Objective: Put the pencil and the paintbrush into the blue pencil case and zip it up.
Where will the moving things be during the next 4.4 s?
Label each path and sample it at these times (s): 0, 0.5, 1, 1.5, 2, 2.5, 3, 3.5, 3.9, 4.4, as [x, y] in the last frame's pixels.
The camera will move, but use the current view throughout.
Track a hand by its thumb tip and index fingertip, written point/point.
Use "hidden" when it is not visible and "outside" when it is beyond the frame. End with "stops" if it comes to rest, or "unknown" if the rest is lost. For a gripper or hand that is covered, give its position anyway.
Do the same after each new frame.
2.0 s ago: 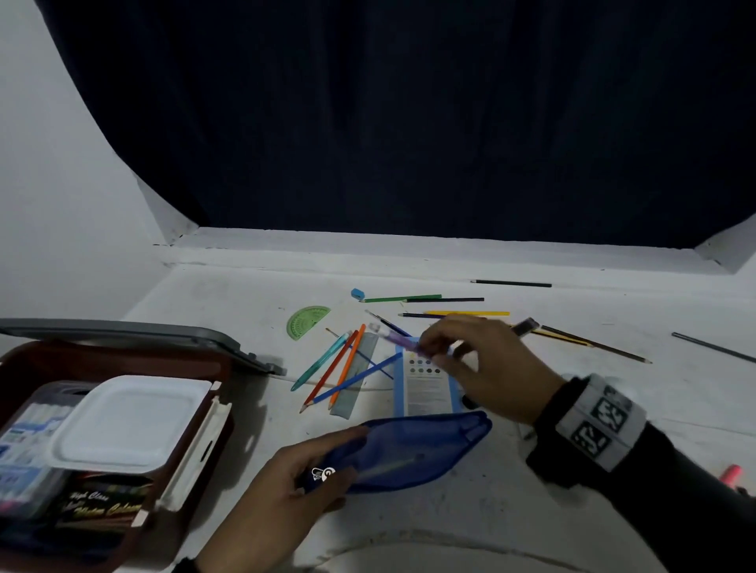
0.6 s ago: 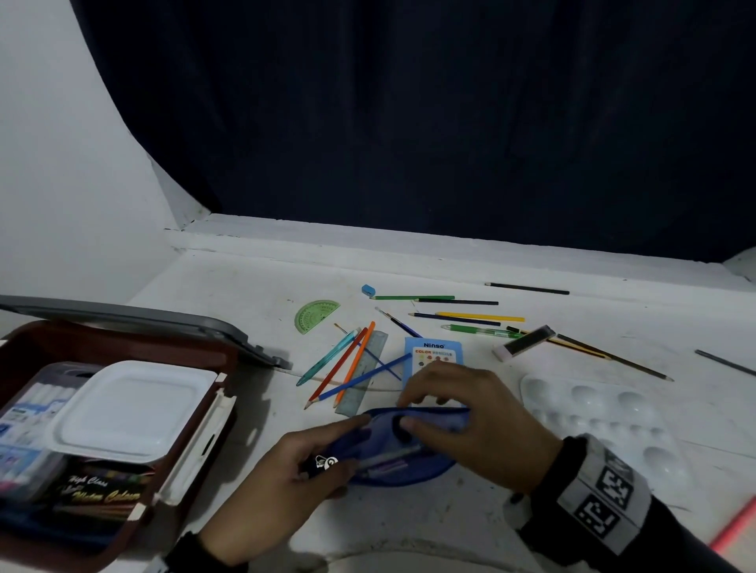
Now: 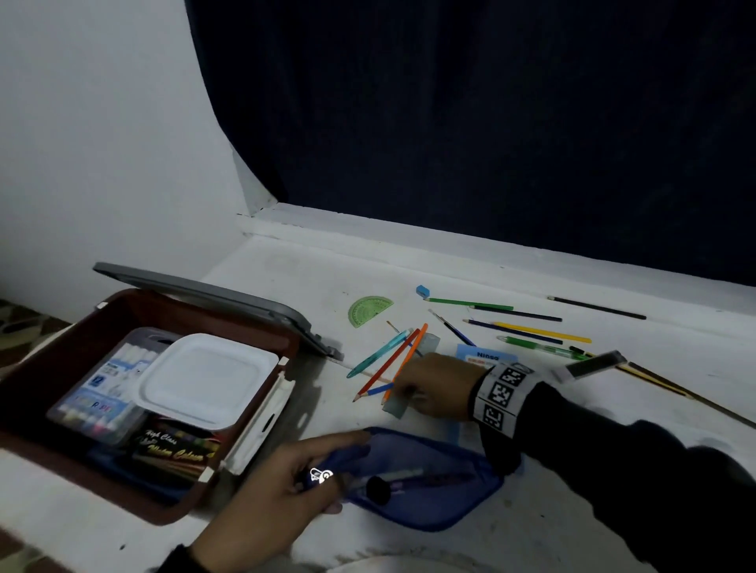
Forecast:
blue mesh pencil case: [411, 477] [399, 475] [424, 449] [395, 440] [396, 415] [394, 426] [418, 405] [481, 409] [510, 388] [493, 386]
purple pen: [435, 480] [426, 478] [442, 463] hidden hidden hidden hidden hidden hidden hidden
small round black item: [378, 489] [366, 490] [386, 466] [380, 453] [375, 441] [373, 450] [399, 430] [475, 431] [488, 411] [471, 408]
grey translucent ruler: [413, 369] [406, 397] [442, 327] [396, 420] hidden hidden hidden hidden hidden hidden
teal pen: [377, 353] [377, 353] [377, 353] [377, 353] [377, 353] [379, 366] [418, 311] [501, 414] [509, 396] [491, 391]
blue colored pencil: [378, 390] [385, 368] [452, 388] stops
left hand: [346, 478]/[373, 438] [337, 469]/[363, 432] [363, 440]/[386, 412] [361, 424]/[383, 409] [336, 436]/[366, 397] [337, 456]/[356, 408] [367, 436]/[380, 392] [443, 433]/[456, 385] [457, 408]/[472, 367] [442, 404]/[456, 363]
right hand: [412, 394]/[398, 391] [415, 389]/[398, 380] [434, 307]/[431, 308] [409, 420]/[382, 399] [408, 345]/[407, 343] [413, 353]/[392, 347] [452, 330]/[436, 317] [534, 416]/[510, 388] [607, 349]/[592, 343] [596, 371]/[574, 361]

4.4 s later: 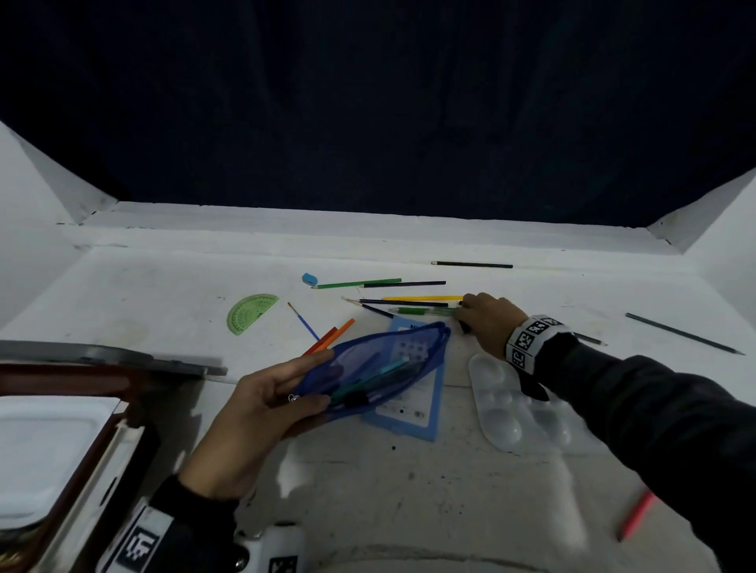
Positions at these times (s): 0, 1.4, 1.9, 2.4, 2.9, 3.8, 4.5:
blue mesh pencil case: [373, 371] [344, 372] [359, 392] [407, 423] [440, 421] [499, 438] [419, 431]
teal pen: [371, 377] [355, 366] [374, 386] hidden hidden hidden hidden
flat black and white lead case: [458, 319] [345, 388] [360, 405] [398, 452] [435, 451] [508, 456] hidden
green mechanical pencil: [423, 311] [422, 309] [420, 284] [424, 426] [434, 419] [482, 432] [407, 429]
yellow and black striped pencils: [587, 339] [587, 339] [587, 339] [587, 339] [522, 317] [518, 301] [528, 448]
left hand: [324, 404]/[333, 357] [300, 418]/[306, 365] [314, 435]/[321, 378] [366, 462]/[380, 402] [400, 483]/[398, 414] [472, 496]/[463, 435] [380, 498]/[381, 426]
right hand: [474, 325]/[457, 320] [437, 311]/[433, 305] [431, 292]/[425, 292] [448, 396]/[430, 383] [523, 318]/[511, 319] [502, 305]/[489, 295] [426, 344]/[416, 352]

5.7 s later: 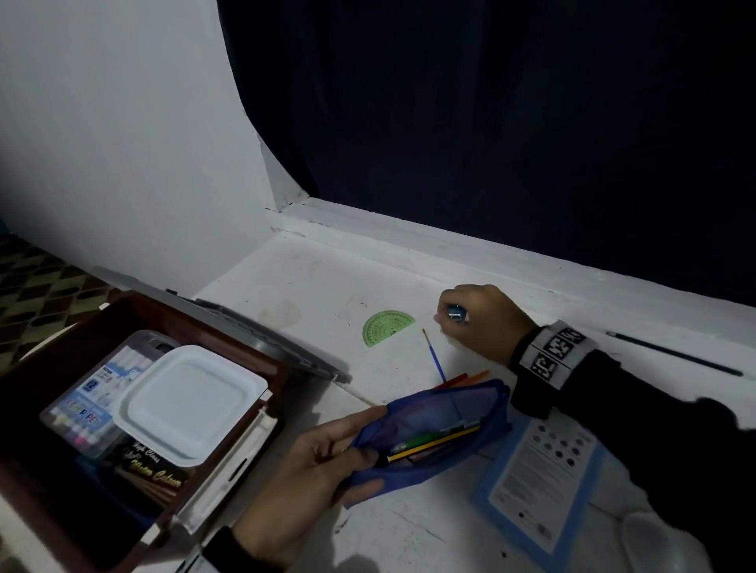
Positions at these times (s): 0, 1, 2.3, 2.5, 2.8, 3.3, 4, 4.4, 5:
blue mesh pencil case: [431, 435] [398, 442] outside outside outside outside outside outside outside
green mechanical pencil: [431, 436] [396, 438] hidden hidden hidden hidden hidden hidden hidden
yellow and black striped pencils: [432, 444] [396, 446] outside outside outside outside hidden hidden hidden
green protractor: [386, 326] [381, 326] outside outside outside outside hidden hidden hidden
left hand: [376, 459]/[392, 415] [351, 469]/[366, 431] outside/[475, 541] outside outside outside outside outside outside
right hand: [438, 315]/[445, 321] [398, 346]/[385, 320] [571, 565]/[544, 522] outside outside outside outside outside outside

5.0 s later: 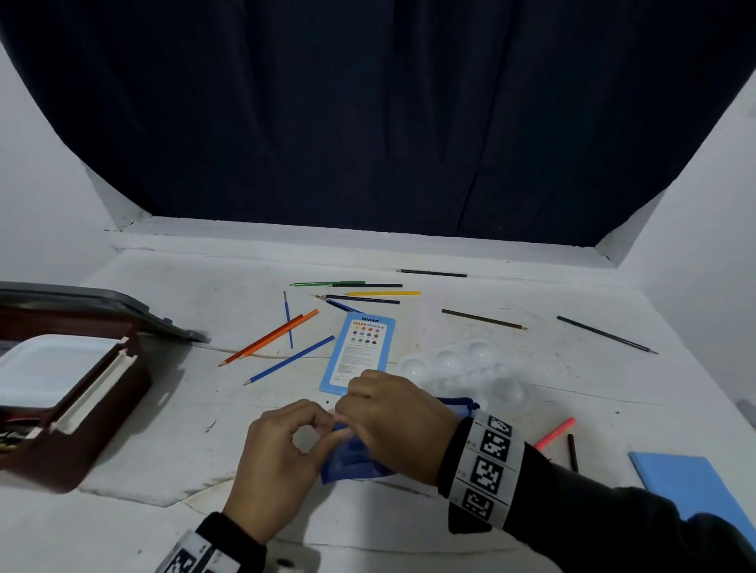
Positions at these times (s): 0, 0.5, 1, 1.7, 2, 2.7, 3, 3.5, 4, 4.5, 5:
blue mesh pencil case: [354, 457] [344, 456] [351, 473] [333, 464] [336, 449] [336, 453] [321, 458] [207, 401] outside outside outside
left hand: [351, 440]/[339, 443] [345, 437]/[336, 435] [327, 451]/[323, 450] [319, 443]/[315, 448] [282, 435]/[283, 435] [259, 446]/[257, 447] [258, 458]/[266, 436] [47, 431]/[63, 401] outside outside outside/[3, 375]
right hand: [342, 438]/[352, 425] [329, 434]/[332, 419] [337, 446]/[345, 435] [338, 438]/[350, 431] [409, 415]/[412, 421] [416, 427]/[416, 414] [370, 467]/[364, 439] [284, 409]/[276, 402] [49, 405]/[38, 377] [1, 451]/outside outside

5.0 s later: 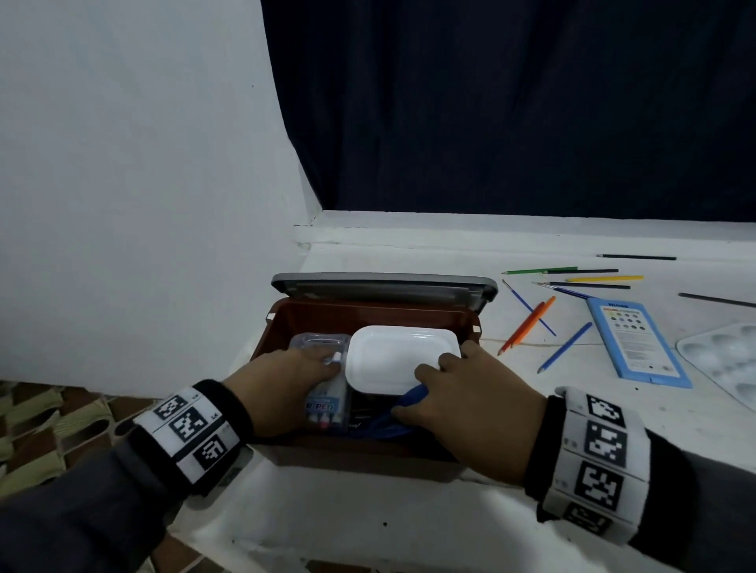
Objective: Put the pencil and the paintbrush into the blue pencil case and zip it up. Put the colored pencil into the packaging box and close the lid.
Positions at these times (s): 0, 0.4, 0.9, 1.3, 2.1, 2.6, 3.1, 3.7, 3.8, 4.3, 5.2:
blue mesh pencil case: [387, 425] [388, 422] [372, 417] [380, 421] [361, 420] stops
blue printed colored pencil box sleeve: [637, 340] [637, 340] [637, 340] [637, 340] [637, 340] [637, 340] [634, 340] [631, 351] [636, 349] [622, 361] [589, 390]
blue colored pencil box tray: outside outside outside outside outside outside outside outside outside outside [727, 357]
clear plastic marker case: [319, 380] [317, 376] [315, 375] [317, 381] [461, 367] hidden hidden hidden hidden hidden hidden
left hand: [325, 418]/[350, 366] [322, 413]/[337, 376] [322, 406]/[337, 380] [326, 402]/[335, 380] [625, 356]/[615, 354] [735, 372]/[685, 338] [730, 394]/[687, 362] [713, 381]/[668, 346] [723, 381]/[674, 339] [643, 383]/[677, 336] [651, 424]/[626, 352]
right hand: [422, 417]/[390, 398] [420, 423]/[385, 412] [408, 408]/[391, 412] [402, 407]/[403, 406] [659, 390]/[637, 371] outside outside outside outside outside [722, 402]/[659, 335]

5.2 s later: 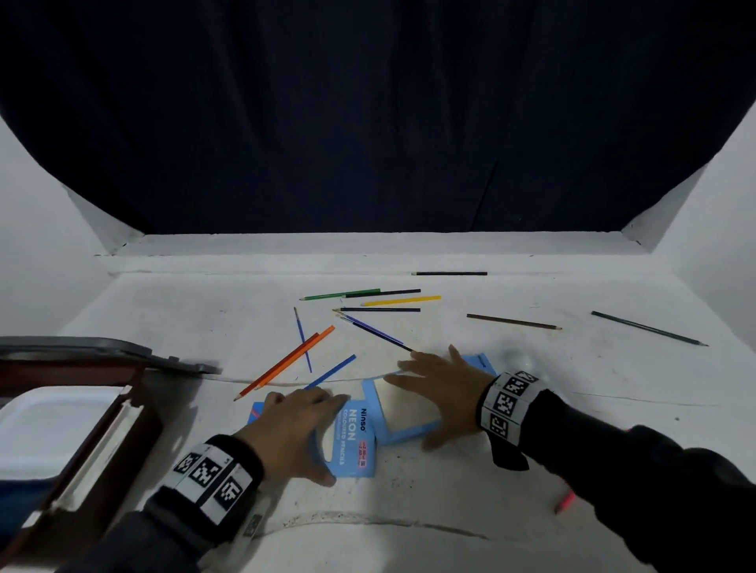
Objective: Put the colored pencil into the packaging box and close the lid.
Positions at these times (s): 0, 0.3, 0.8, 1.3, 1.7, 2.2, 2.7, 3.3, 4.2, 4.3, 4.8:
blue printed colored pencil box sleeve: [321, 435] [308, 415] [319, 418] [334, 436] [342, 432] [356, 442] [372, 490] [397, 543] [421, 492] stops
blue colored pencil box tray: [425, 399] [432, 382] [453, 409] [475, 423] [484, 413] [490, 411] [452, 390] [404, 408] stops
neon pink colored pencil: [566, 502] [566, 502] [566, 502] [566, 502] [566, 502] [566, 502] [566, 502] [566, 502] [613, 485] [613, 491] [475, 416]
dark brown colored pencil: [669, 564] [669, 564] [669, 564] [669, 564] [669, 564] [669, 564] [669, 564] [665, 564] [659, 565] [665, 555] [563, 417]
left hand: [335, 479]/[349, 394] [340, 455]/[331, 372] [351, 481]/[339, 375] [378, 501]/[357, 391] [384, 499]/[363, 386] [397, 505]/[381, 393] [395, 508]/[372, 420] [397, 504]/[377, 477] [571, 493]/[558, 479] [565, 494]/[552, 482] [459, 381]/[454, 383]
right hand: [423, 447]/[388, 372] [411, 421]/[392, 342] [418, 452]/[400, 361] [446, 470]/[410, 387] [455, 465]/[419, 372] [463, 475]/[419, 385] [455, 476]/[404, 428] [535, 455]/[514, 432] [660, 533]/[643, 532] [660, 530]/[635, 527] [569, 434]/[575, 434]

